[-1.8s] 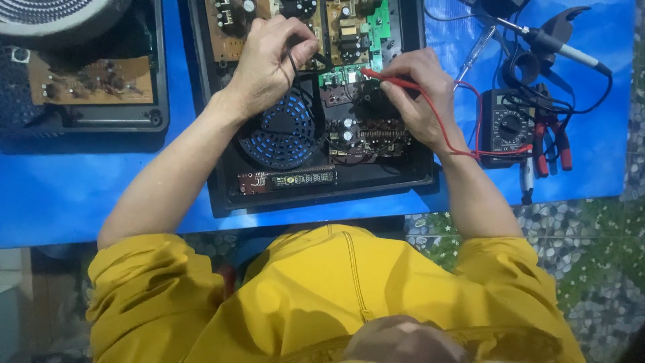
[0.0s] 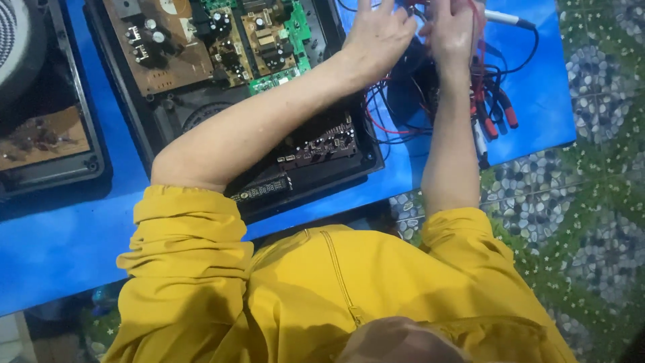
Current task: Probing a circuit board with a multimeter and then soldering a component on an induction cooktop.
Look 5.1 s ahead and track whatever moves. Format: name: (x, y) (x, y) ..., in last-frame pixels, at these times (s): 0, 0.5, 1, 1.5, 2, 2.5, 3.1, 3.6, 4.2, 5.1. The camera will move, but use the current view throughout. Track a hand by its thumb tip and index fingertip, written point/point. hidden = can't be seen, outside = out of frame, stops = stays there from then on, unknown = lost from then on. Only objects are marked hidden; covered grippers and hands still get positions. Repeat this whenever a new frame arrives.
clear-handled tester screwdriver: hidden hidden hidden (343, 42) (304, 63) (313, 60) (335, 38) (335, 44) (328, 56) (325, 60)
right hand: outside/(423, 12) (421, 15)/(425, 28) outside (346, 32)/(342, 33) (299, 53)/(300, 52) (306, 54)/(306, 55) (334, 30)/(333, 27) (333, 32)/(334, 33) (323, 45)/(324, 44) (321, 51)/(323, 52)

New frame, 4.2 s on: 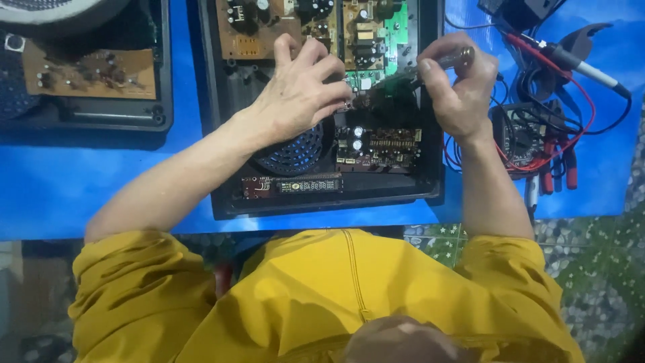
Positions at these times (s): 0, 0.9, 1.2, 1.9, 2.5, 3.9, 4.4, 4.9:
clear-handled tester screwdriver: (421, 71) (418, 75) (441, 74) (448, 71) (430, 79) (429, 58) (427, 54) (471, 13)
left hand: (341, 103)/(344, 92) (343, 107)/(348, 93) (358, 145)/(351, 109) (355, 156)/(362, 124) (356, 160)/(362, 119) unknown
right hand: (425, 60)/(424, 59) (421, 67)/(422, 67) (443, 64)/(442, 62) (452, 57)/(452, 60) (431, 68)/(432, 68) (435, 46)/(435, 46) (430, 45)/(431, 45) outside

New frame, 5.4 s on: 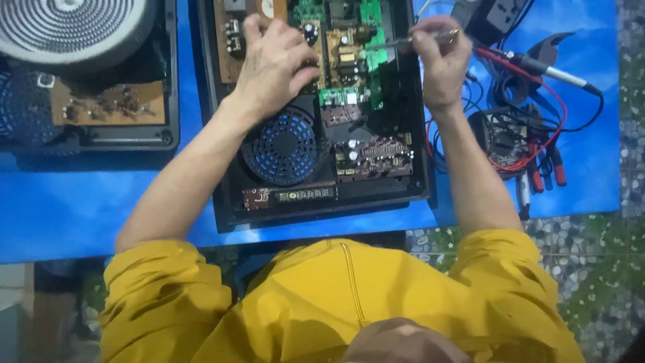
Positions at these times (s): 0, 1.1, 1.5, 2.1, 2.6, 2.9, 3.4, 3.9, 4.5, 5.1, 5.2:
clear-handled tester screwdriver: (411, 41) (404, 53) (396, 56) (394, 65) (384, 76) (380, 73) (388, 75) (387, 74) stops
left hand: (322, 70)/(313, 58) (323, 72)/(316, 59) (323, 71)/(315, 59) (322, 71)/(315, 59) (322, 69)/(314, 60) (322, 70)/(314, 58) (325, 85)/(319, 57) (328, 103)/(317, 88) stops
right hand: (417, 33)/(413, 33) (405, 45)/(401, 49) (393, 48)/(391, 50) (396, 55)/(395, 57) (380, 70)/(379, 73) (377, 72)/(372, 70) (385, 66)/(375, 72) (382, 68)/(372, 74) (377, 71)/(369, 77) stops

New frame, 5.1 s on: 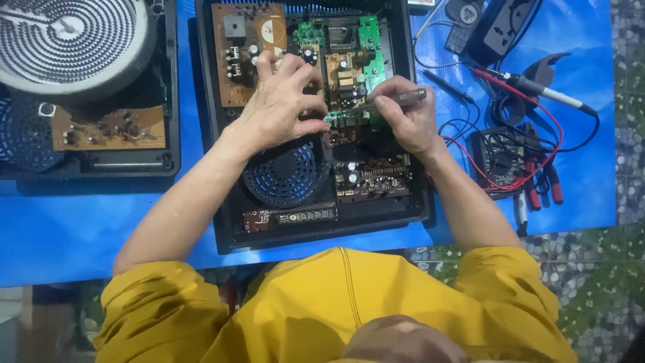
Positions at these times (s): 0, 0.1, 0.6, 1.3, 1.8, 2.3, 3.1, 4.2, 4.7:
right hand: (377, 97)/(369, 101) (376, 98)/(370, 99) (386, 96)/(384, 96) (384, 94)/(384, 98) stops

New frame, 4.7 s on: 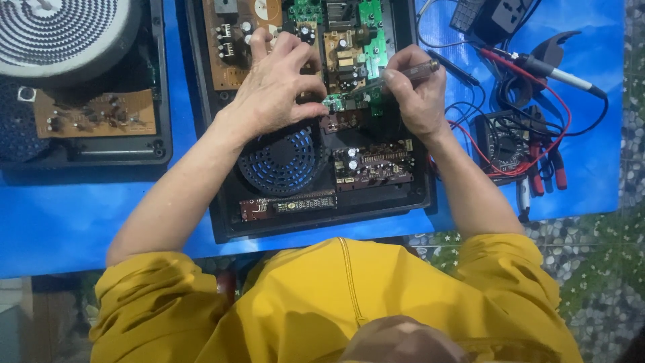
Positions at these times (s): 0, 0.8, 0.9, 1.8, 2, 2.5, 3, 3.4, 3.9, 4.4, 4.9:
clear-handled tester screwdriver: (393, 78) (394, 76) (393, 76) (389, 79) (389, 80) (395, 77) (409, 74) (396, 69) (404, 67) (407, 66) (397, 68)
left hand: (327, 113)/(319, 94) (327, 113)/(319, 94) (327, 113)/(319, 94) (326, 113)/(319, 93) (327, 113)/(319, 93) (328, 112)/(320, 92) (327, 115)/(328, 78) (328, 113)/(336, 74) stops
right hand: (387, 71)/(386, 76) (388, 69)/(387, 72) (388, 69)/(387, 73) (384, 73)/(384, 75) (383, 74)/(383, 75) (392, 72)/(389, 73) (405, 64)/(402, 67) (397, 64)/(395, 64) (405, 60)/(402, 61) (407, 58)/(405, 63) (393, 65)/(393, 65)

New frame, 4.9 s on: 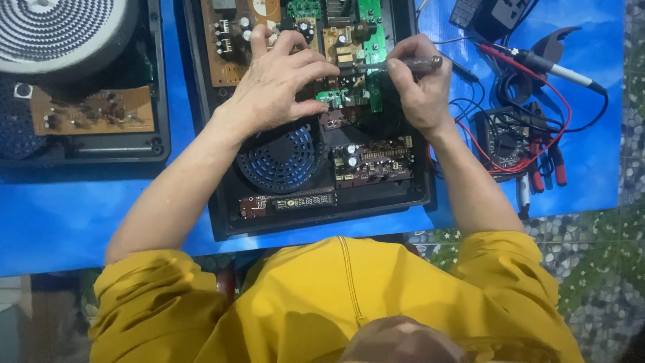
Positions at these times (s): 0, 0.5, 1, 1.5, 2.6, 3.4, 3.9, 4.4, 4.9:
right hand: (391, 62)/(391, 62) (386, 58)/(387, 59) (380, 66)/(382, 63) (379, 68)/(382, 68) (374, 80)/(374, 76) (374, 75)/(373, 71) (382, 74)/(377, 70) (381, 72)/(378, 69) (391, 66)/(388, 66)

